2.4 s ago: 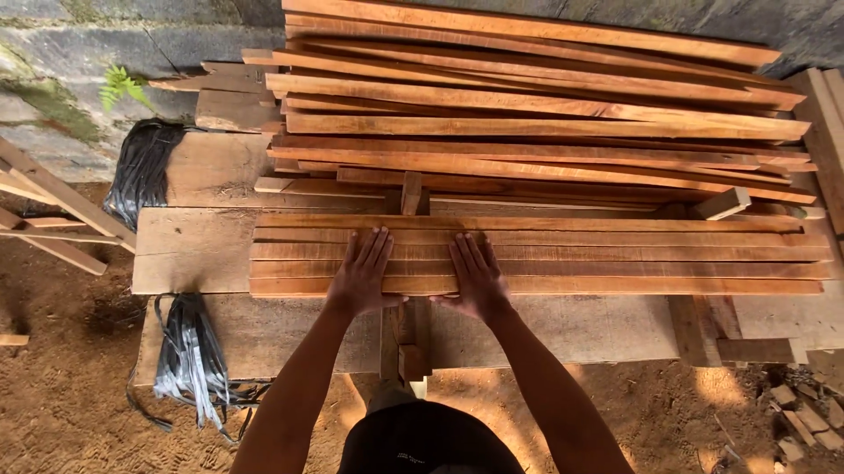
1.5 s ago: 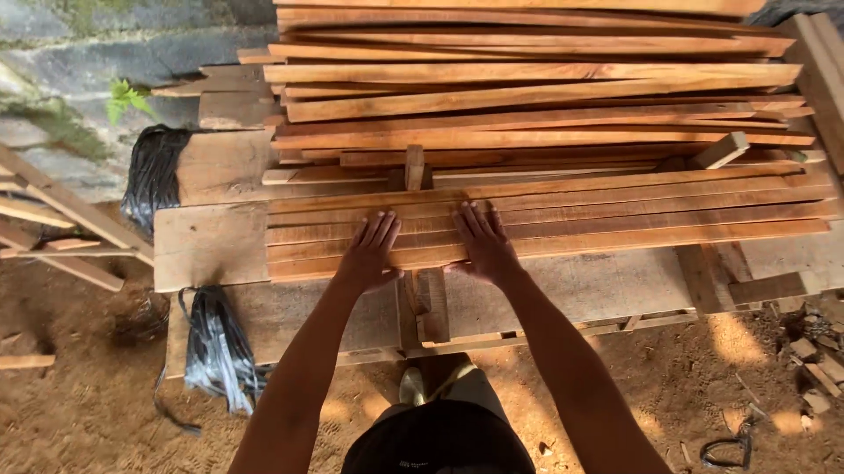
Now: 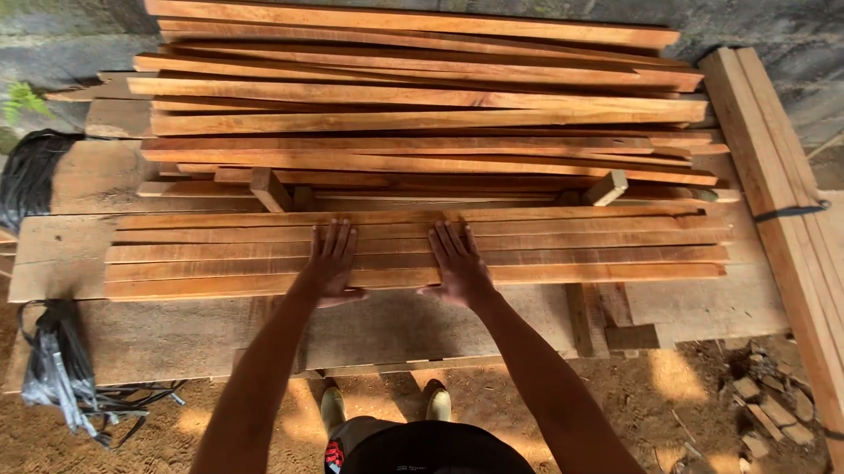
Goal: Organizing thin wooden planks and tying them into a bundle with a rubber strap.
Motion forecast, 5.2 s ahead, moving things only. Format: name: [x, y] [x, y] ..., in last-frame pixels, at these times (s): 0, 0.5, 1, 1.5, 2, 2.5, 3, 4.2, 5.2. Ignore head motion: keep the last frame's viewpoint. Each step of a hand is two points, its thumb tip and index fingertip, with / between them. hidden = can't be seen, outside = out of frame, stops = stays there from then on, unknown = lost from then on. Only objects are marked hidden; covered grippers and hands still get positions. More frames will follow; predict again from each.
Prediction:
thin orange wooden plank: [425, 276] [425, 276] [425, 276] [425, 276] [425, 276] [430, 273] [429, 282] [424, 302] [427, 306]
left hand: [361, 297]/[355, 231] [377, 295]/[365, 228] [381, 294]/[370, 230] [380, 292]/[378, 238] [337, 276]/[365, 239] [330, 278]/[365, 238] [329, 289]/[362, 243] [338, 317]/[349, 298] [308, 318]/[311, 304]
right hand: [421, 294]/[429, 230] [526, 294]/[528, 232] [532, 285]/[535, 230] [528, 283]/[536, 234] [547, 273]/[540, 233] [559, 276]/[542, 233] [559, 287]/[549, 238] [559, 311]/[551, 291] [548, 321]/[549, 303]

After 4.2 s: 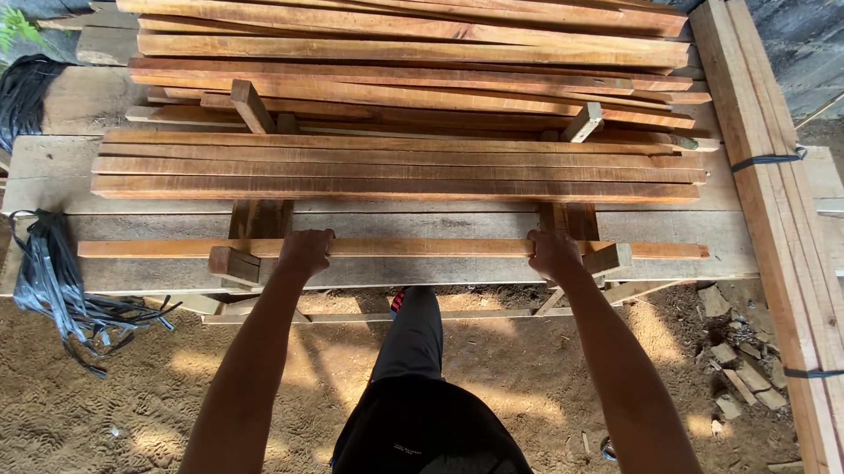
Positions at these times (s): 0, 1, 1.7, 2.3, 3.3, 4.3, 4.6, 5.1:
thin dark brown wooden plank: [402, 188] [402, 188] [402, 188] [391, 194] [398, 202] [394, 215] [394, 226] [390, 236]
left hand: [318, 259]/[329, 242] [288, 258]/[291, 246] [323, 245]/[294, 257] [299, 191]/[308, 199] [304, 199]/[301, 208] [315, 212]/[306, 209] [315, 227]/[309, 226] [336, 247]/[309, 238]
right hand: [535, 260]/[528, 242] [523, 268]/[526, 251] [499, 237]/[518, 258] [533, 189]/[523, 206] [536, 197]/[535, 211] [502, 216]/[508, 213] [503, 226]/[509, 222] [484, 246]/[501, 233]

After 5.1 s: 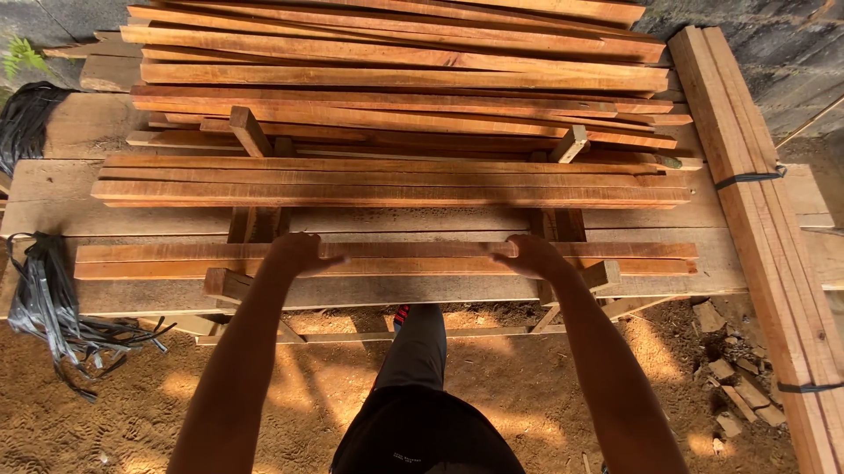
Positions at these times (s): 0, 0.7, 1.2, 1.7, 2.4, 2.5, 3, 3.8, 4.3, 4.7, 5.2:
thin saw-marked wooden plank: [396, 192] [396, 192] [396, 192] [396, 192] [396, 192] [396, 192] [413, 191] [412, 197] [416, 196] [413, 205] [409, 215]
left hand: [344, 263]/[315, 254] [281, 281]/[283, 248] [283, 276]/[287, 251] [320, 240]/[303, 244] [329, 247]/[327, 255] [333, 246]/[329, 255] [339, 192]/[339, 206] [332, 198]/[330, 209] [341, 193]/[343, 195] [337, 213]/[332, 205] [338, 219]/[332, 211]
right hand: [490, 259]/[506, 245] [534, 276]/[528, 239] [539, 276]/[530, 239] [485, 243]/[510, 243] [451, 243]/[463, 247] [465, 222]/[475, 236] [532, 187]/[522, 202] [526, 193]/[522, 203] [502, 196]/[504, 192] [495, 206]/[503, 196] [497, 219]/[506, 210]

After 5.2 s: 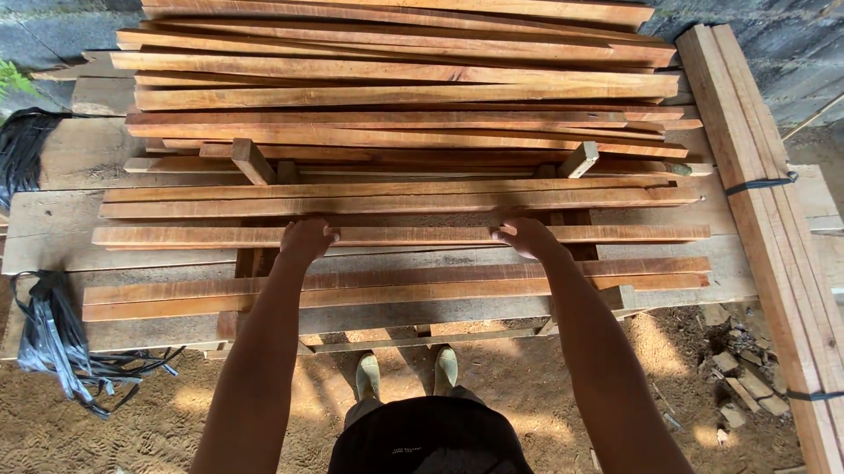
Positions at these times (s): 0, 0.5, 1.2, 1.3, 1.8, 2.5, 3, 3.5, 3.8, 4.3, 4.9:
thin saw-marked wooden plank: [405, 236] [408, 259] stops
left hand: [333, 238]/[327, 229] [333, 263]/[327, 254] [393, 272]/[380, 266] [400, 266]/[390, 259] [304, 260]/[294, 268] [304, 252]/[299, 262] [315, 268]/[308, 268] [337, 214]/[334, 230] [332, 215]/[330, 223] [336, 210]/[329, 220] [308, 205]/[301, 205]
right hand: [495, 237]/[503, 225] [497, 256]/[506, 244] [427, 276]/[442, 253] [406, 278]/[425, 255] [508, 259]/[524, 256] [504, 246]/[518, 251] [492, 235]/[499, 241] [517, 199]/[518, 205] [520, 201]/[520, 205] [519, 198]/[520, 201] [504, 204]/[510, 196]

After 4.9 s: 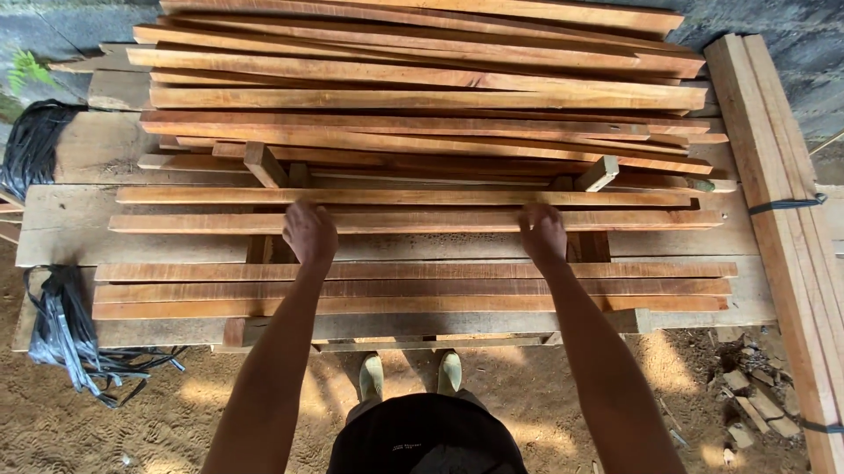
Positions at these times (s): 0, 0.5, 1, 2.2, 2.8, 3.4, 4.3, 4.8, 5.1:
thin light brown wooden plank: [418, 221] [415, 228] [413, 249] [412, 258] [410, 258] stops
thin golden wooden plank: [413, 198] [413, 198] [413, 198] [413, 198] [413, 198] [402, 205] [405, 198] [403, 201] [402, 214]
left hand: [319, 207]/[311, 207] [337, 226]/[330, 222] [339, 242]/[331, 236] [388, 260]/[381, 255] [327, 248]/[314, 252] [326, 213]/[316, 210] [351, 194]/[341, 199] [353, 195]/[339, 200] [352, 207]/[338, 214]
right hand: [519, 216]/[525, 208] [506, 226]/[513, 219] [507, 248]/[518, 241] [444, 270]/[454, 262] [500, 259]/[526, 254] [512, 225]/[519, 212] [490, 194]/[495, 191] [493, 198]/[503, 202] [495, 207]/[503, 210]

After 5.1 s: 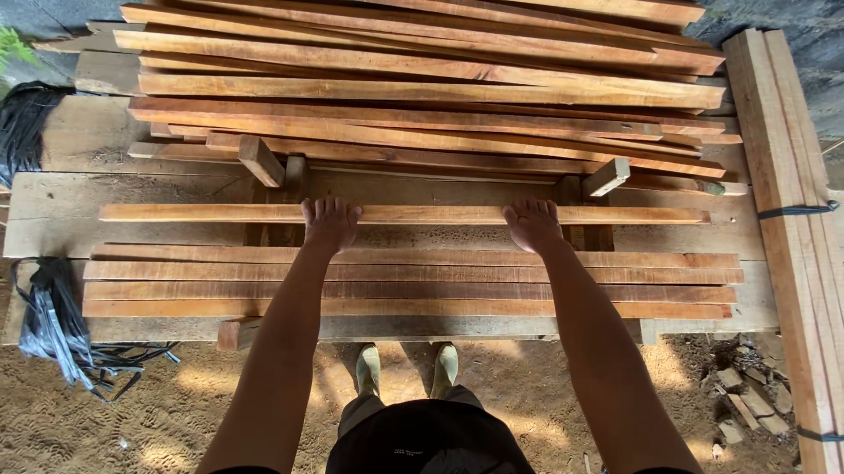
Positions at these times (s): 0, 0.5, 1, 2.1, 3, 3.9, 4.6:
thin golden wooden plank: [410, 215] [412, 231] [408, 233] [412, 235] stops
left hand: [358, 205]/[343, 212] [355, 223]/[340, 227] [353, 237]/[343, 218] [346, 243]/[329, 228] [347, 257]/[330, 229] [489, 300]/[492, 261] [502, 317]/[508, 262]
right hand: [506, 210]/[513, 211] [506, 231]/[514, 231] [501, 240]/[515, 225] [497, 252]/[519, 228] [496, 255]/[520, 231] [529, 251]/[550, 238] [533, 244]/[555, 239]

